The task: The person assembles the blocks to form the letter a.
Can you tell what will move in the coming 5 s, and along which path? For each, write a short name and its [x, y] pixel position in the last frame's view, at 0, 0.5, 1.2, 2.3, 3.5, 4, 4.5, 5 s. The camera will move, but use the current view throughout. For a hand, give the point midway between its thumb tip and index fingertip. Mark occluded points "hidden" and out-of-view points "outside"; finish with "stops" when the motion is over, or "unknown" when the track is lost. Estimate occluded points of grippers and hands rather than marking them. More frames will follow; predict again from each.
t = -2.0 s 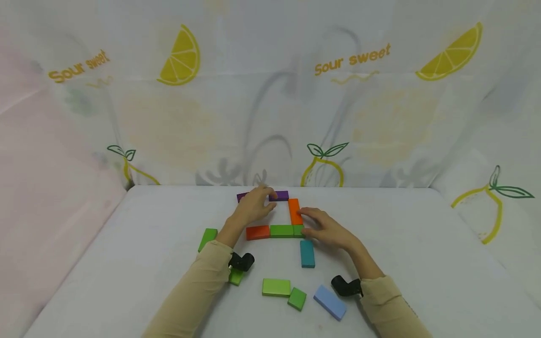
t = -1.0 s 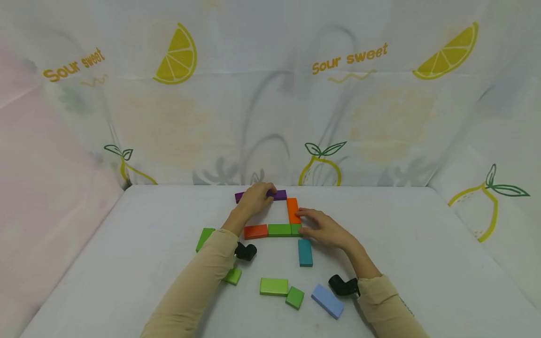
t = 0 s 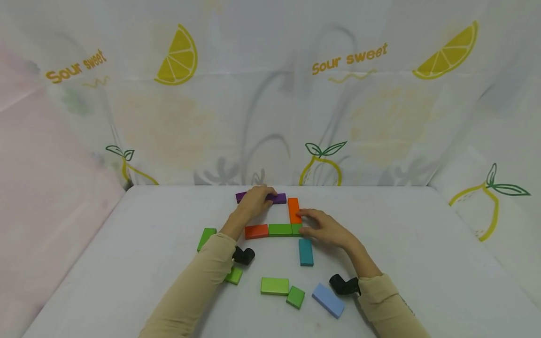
left hand: [271, 199] [271, 200] [272, 201] [269, 195] [243, 195] [242, 196] [244, 198] [247, 199]

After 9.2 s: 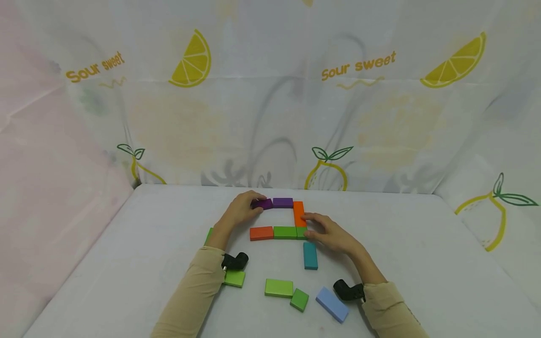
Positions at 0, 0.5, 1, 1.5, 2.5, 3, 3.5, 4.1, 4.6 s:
green rectangular block: [209, 236] [209, 236] [209, 236] [209, 236] [209, 236] [209, 236] [213, 239] [214, 240] [221, 242]
left hand: [259, 205] [259, 205] [259, 204] [260, 201] [243, 213] [223, 228] [213, 240] [210, 243] [219, 245]

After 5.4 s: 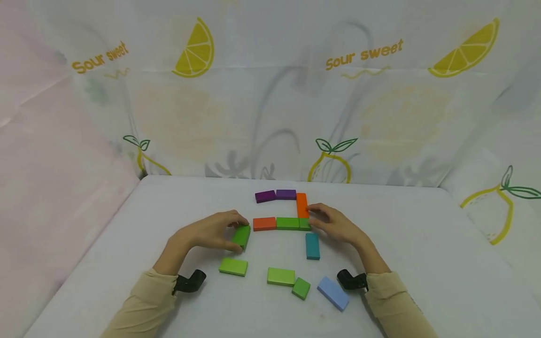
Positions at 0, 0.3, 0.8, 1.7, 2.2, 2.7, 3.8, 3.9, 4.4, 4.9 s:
right hand: [303, 215] [307, 217] [313, 228] [315, 241] [309, 251] stops

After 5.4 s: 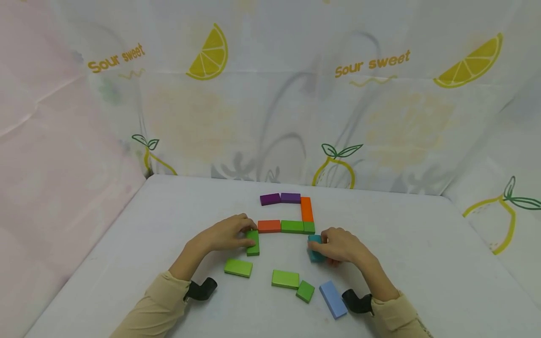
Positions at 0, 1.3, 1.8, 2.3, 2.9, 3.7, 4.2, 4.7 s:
right hand: [312, 251] [308, 248] [308, 248] [308, 248] [307, 247] [306, 246] [309, 241] [301, 248]

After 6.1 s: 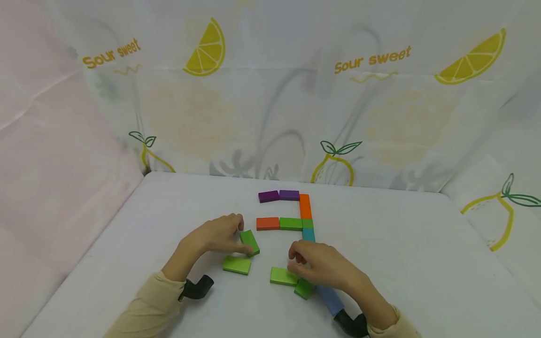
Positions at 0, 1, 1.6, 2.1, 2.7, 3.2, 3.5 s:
left hand: [241, 243] [243, 243] [244, 237] [235, 256] [241, 268] stops
right hand: [286, 266] [282, 280] [283, 281] [285, 282] [287, 283] stops

